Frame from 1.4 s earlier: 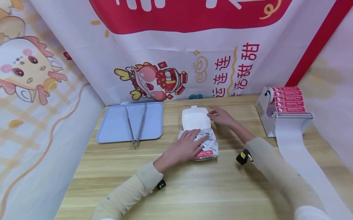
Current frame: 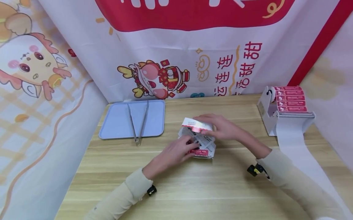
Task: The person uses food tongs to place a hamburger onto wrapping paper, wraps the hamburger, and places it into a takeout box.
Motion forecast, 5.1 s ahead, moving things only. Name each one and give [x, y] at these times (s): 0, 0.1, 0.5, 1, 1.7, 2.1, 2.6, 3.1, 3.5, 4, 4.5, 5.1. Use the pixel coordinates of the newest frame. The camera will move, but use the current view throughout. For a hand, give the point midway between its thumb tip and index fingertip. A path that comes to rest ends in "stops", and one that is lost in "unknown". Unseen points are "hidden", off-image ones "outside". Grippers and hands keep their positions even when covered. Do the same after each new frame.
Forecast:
left hand: [196, 150] [196, 150] [187, 151] [191, 153] [187, 148] [184, 143] [179, 137] [182, 140] [182, 139] [184, 142] [189, 147] [189, 147]
right hand: [194, 126] [193, 129] [191, 133] [187, 141] [186, 141] [187, 137] [187, 134] [188, 134] [187, 135] [186, 137] [185, 140] [185, 142]

